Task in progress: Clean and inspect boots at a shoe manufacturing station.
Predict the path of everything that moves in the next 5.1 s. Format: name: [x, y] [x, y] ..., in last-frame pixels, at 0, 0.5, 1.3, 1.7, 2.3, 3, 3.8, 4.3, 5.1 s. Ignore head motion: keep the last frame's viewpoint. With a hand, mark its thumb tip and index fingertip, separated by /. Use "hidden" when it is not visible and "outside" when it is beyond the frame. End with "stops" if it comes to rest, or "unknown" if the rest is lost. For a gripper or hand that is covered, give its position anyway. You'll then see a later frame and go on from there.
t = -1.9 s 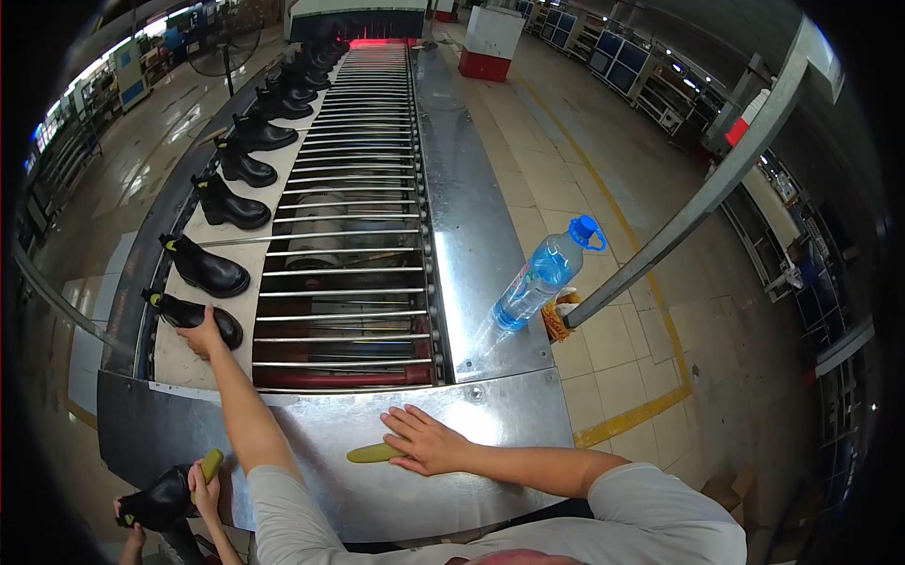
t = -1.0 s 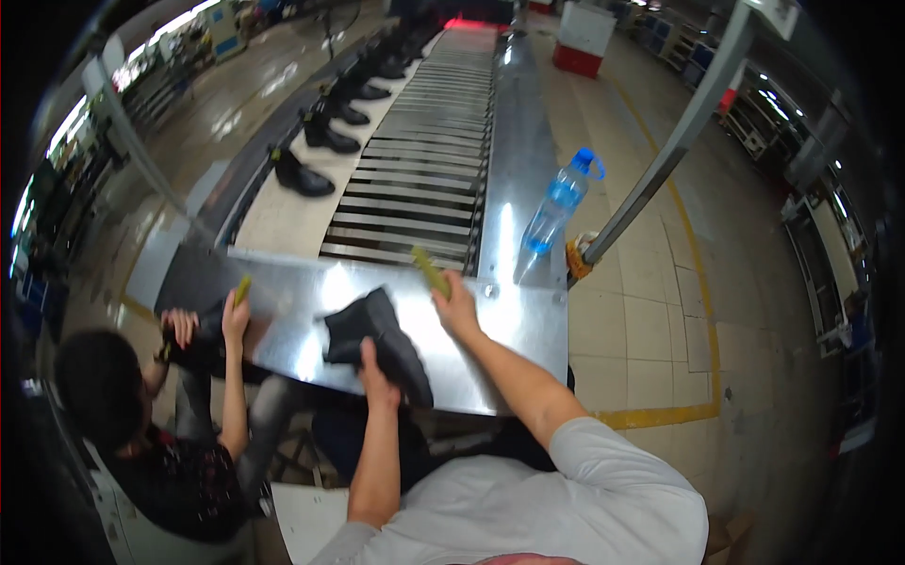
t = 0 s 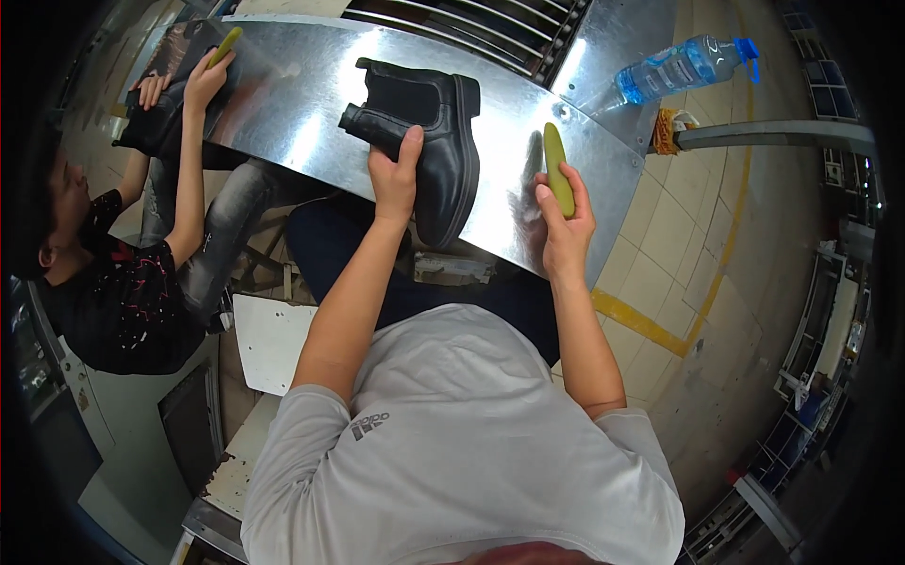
black ankle boot: [427, 144] [433, 144] [445, 136] [436, 153] [452, 170] [464, 200] [476, 201] [481, 187] [452, 167]
olive-green stick tool: [559, 169] [572, 199] [545, 218] [549, 212] [590, 127] [587, 149] [595, 173] [557, 229] [589, 181]
left hand: [415, 131]/[411, 121] [422, 131]/[415, 121] [434, 147]/[436, 107] [439, 163]/[427, 125] [442, 162]/[432, 133] [455, 188]/[447, 168] [469, 187]/[466, 183] [476, 167]/[468, 163] [424, 185]/[441, 144]
right hand: [541, 191]/[557, 167] [584, 186]/[583, 186] [536, 205]/[539, 186] [547, 188]/[540, 174] [600, 96]/[576, 102] [589, 118]/[565, 130] [608, 152]/[576, 156] [539, 214]/[522, 216] [591, 149]/[571, 164]

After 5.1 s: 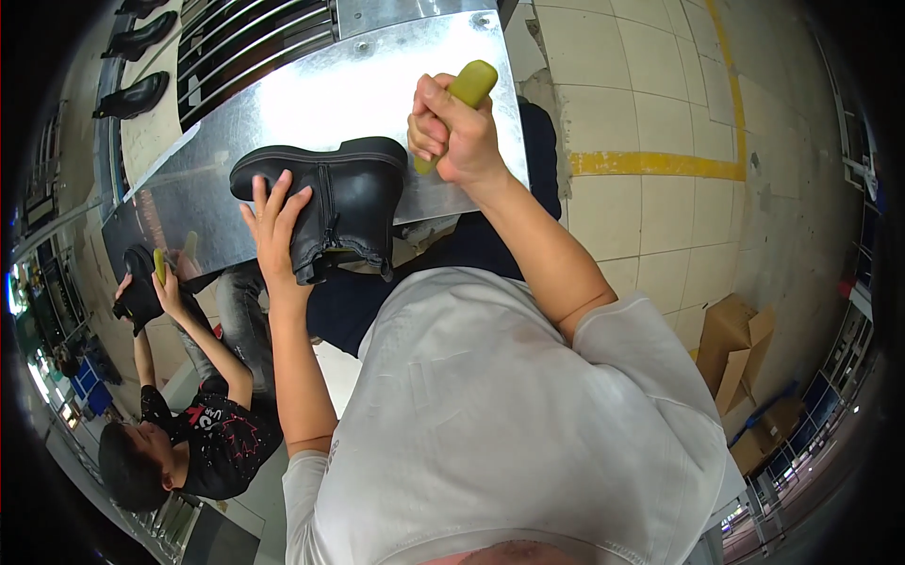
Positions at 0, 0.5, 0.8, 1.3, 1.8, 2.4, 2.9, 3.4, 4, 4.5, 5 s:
black ankle boot: [334, 198] [315, 269] [335, 270] [346, 274] [326, 262] [314, 260] [333, 222] [324, 277] [344, 263] [350, 271] [368, 221]
olive-green stick tool: [455, 113] [398, 137] [314, 144] [273, 194] [314, 146] [315, 151] [445, 103] [457, 120] [351, 156] [308, 169] [454, 61]
left hand: [326, 228]/[306, 193] [338, 295]/[287, 282] [358, 297]/[308, 282] [351, 288]/[317, 274] [343, 285]/[299, 271] [331, 280]/[287, 261] [352, 249]/[343, 223] [341, 309]/[292, 296] [361, 290]/[311, 281] [359, 290]/[318, 278] [385, 262]/[384, 240]
right hand: [429, 81]/[424, 112] [366, 113]/[374, 145] [276, 126]/[298, 158] [249, 224]/[270, 222] [278, 120]/[298, 157] [276, 141]/[298, 165] [413, 65]/[417, 100] [427, 87]/[434, 112] [319, 132]/[327, 158] [275, 166]/[291, 182] [445, 19]/[423, 47]

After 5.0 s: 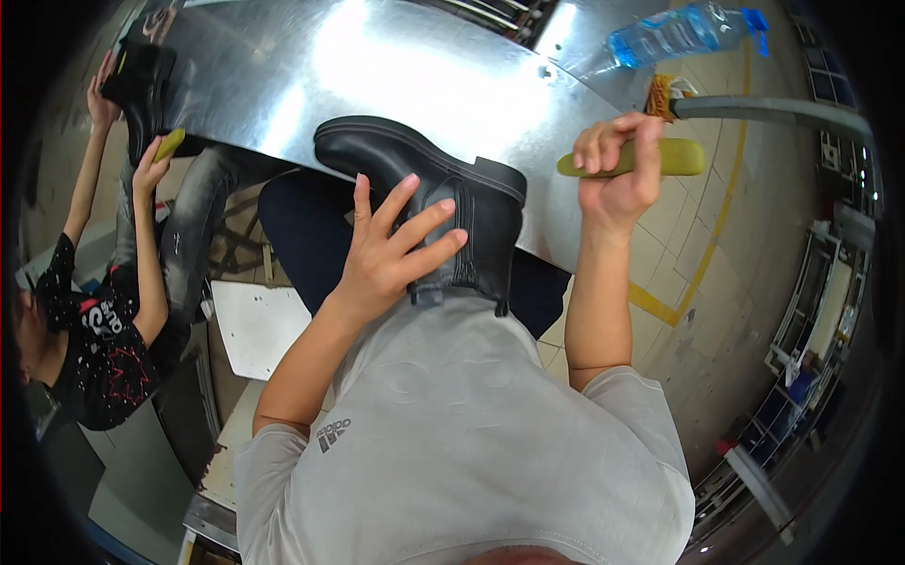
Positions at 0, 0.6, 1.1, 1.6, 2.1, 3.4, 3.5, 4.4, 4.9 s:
black ankle boot: [438, 205] [433, 203] [439, 197] [449, 196] [457, 172] [386, 141] [376, 141] [364, 148] [371, 154]
olive-green stick tool: [632, 158] [578, 185] [512, 126] [485, 107] [384, 53] [509, 176] [501, 176] [503, 140] [515, 129]
left hand: [432, 251]/[452, 233] [429, 252]/[448, 232] [442, 269]/[468, 235] [450, 268]/[486, 239] [468, 259]/[509, 226] [269, 122]/[250, 94] [220, 91]/[263, 46] [235, 157]/[274, 103] [270, 155]/[275, 108]
right hand: [652, 132]/[620, 130] [569, 153]/[546, 164] [490, 95]/[480, 116] [443, 99]/[449, 118] [340, 45]/[363, 63] [518, 140]/[494, 137] [510, 141]/[485, 141] [490, 101]/[482, 114] [499, 92]/[490, 108]

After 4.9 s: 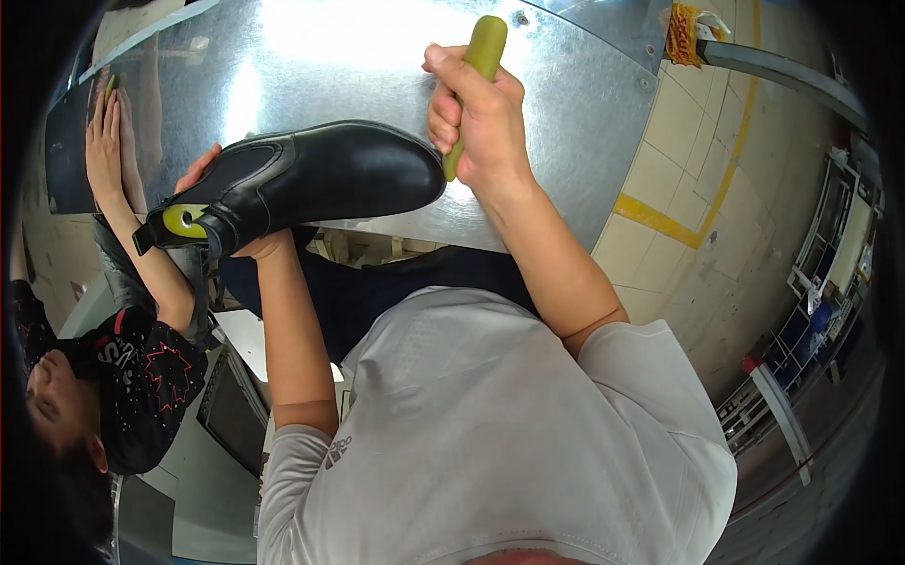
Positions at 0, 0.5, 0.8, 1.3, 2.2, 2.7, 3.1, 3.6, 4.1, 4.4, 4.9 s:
black ankle boot: [304, 179] [301, 173] [312, 147] [327, 155] [337, 216] [309, 545] [353, 548] hidden hidden hidden hidden
olive-green stick tool: [472, 96] [434, 45] [485, 20] [519, 51] [556, 35] [551, 37] [555, 30] [570, 44] [546, 83] [534, 88] [535, 129]
left hand: [200, 227]/[190, 166] [190, 221]/[195, 155] [187, 219]/[217, 140] [310, 237]/[275, 191] [341, 291]/[320, 249] [320, 552]/[319, 542] [348, 548]/[364, 549] [235, 523]/[252, 534] outside [184, 386]/[162, 395] outside
right hand: [436, 54]/[433, 75] [387, 15]/[395, 36] outside [501, 2]/[478, 36] [572, 6]/[554, 8] outside/[527, 24] outside [560, 11]/[546, 10] [537, 50]/[528, 42] [521, 59]/[512, 53] [514, 109]/[514, 95]

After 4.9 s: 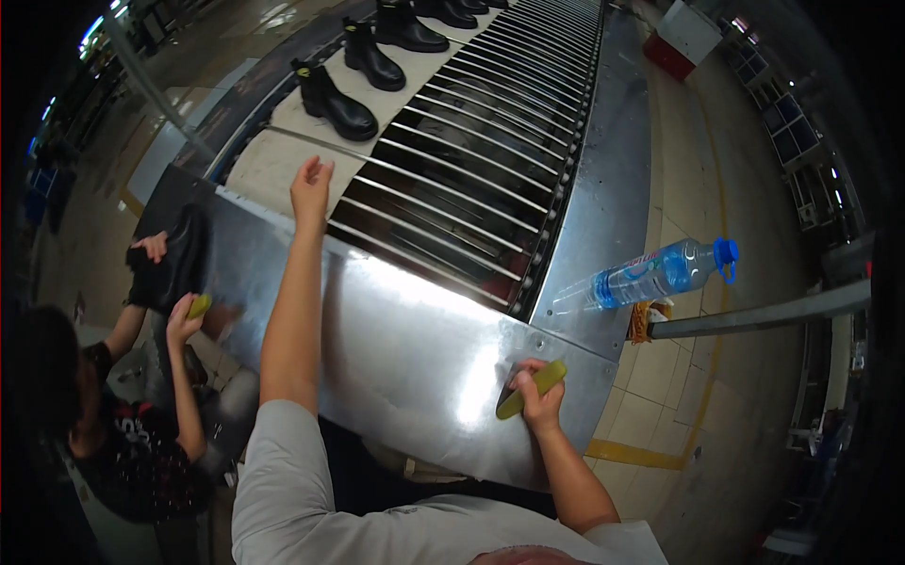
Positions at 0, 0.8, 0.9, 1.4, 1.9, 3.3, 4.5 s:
olive-green stick tool: [530, 390] [524, 399] [524, 392] [538, 349] [550, 322] [524, 387] [479, 415]
black ankle boot: [337, 105] [327, 123] [338, 143] [442, 410] [442, 415] [438, 415] [387, 477]
left hand: [328, 162]/[315, 157] [317, 119]/[317, 121] [322, 149]/[328, 142] [416, 366]/[415, 348] [423, 375]/[426, 368] [434, 368]/[437, 367] [361, 466]/[338, 432]
right hand: [518, 376]/[519, 366] [504, 389]/[510, 374] [509, 381]/[513, 368] [533, 331]/[529, 326] [558, 290]/[540, 291] [514, 372]/[500, 374] [471, 391]/[464, 402]

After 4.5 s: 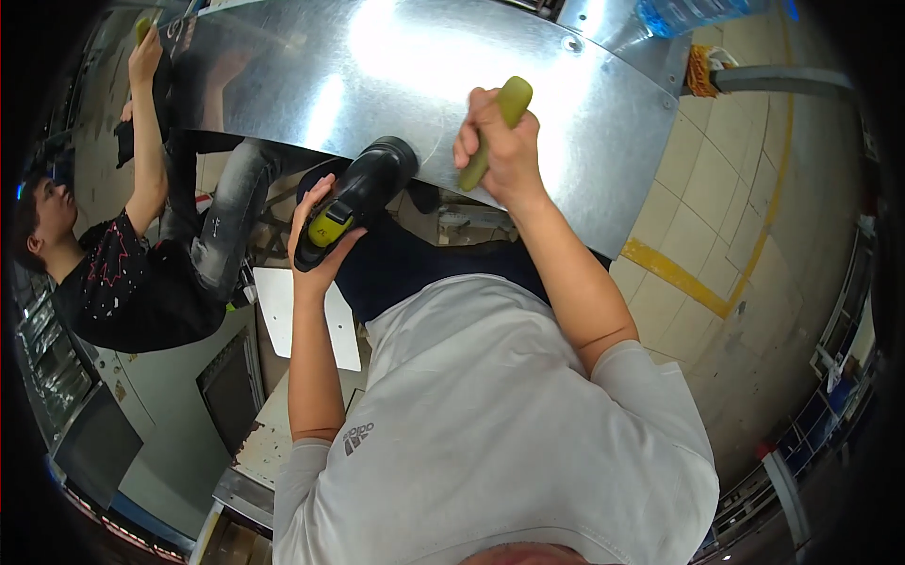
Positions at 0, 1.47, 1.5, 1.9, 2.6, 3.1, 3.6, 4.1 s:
olive-green stick tool: [495, 131] [496, 64] [516, 67] [562, 120] [507, 73] [430, 71] [397, 45] [360, 38]
black ankle boot: [356, 198] [379, 205] [385, 204] [428, 169] [436, 179] [439, 182] [451, 161] [455, 150]
left hand: [361, 230]/[327, 184] [372, 223]/[376, 188] [378, 223]/[388, 190] [413, 199]/[433, 166] [421, 205]/[457, 185] [439, 205]/[471, 195] [462, 195]/[495, 181] [481, 184]/[507, 167]
right hand: [478, 93]/[475, 116] [449, 44]/[444, 60] [478, 43]/[469, 58] [537, 87]/[527, 100] [462, 65]/[467, 74] [384, 75]/[402, 81] [355, 48]/[371, 54] [324, 49]/[343, 50]

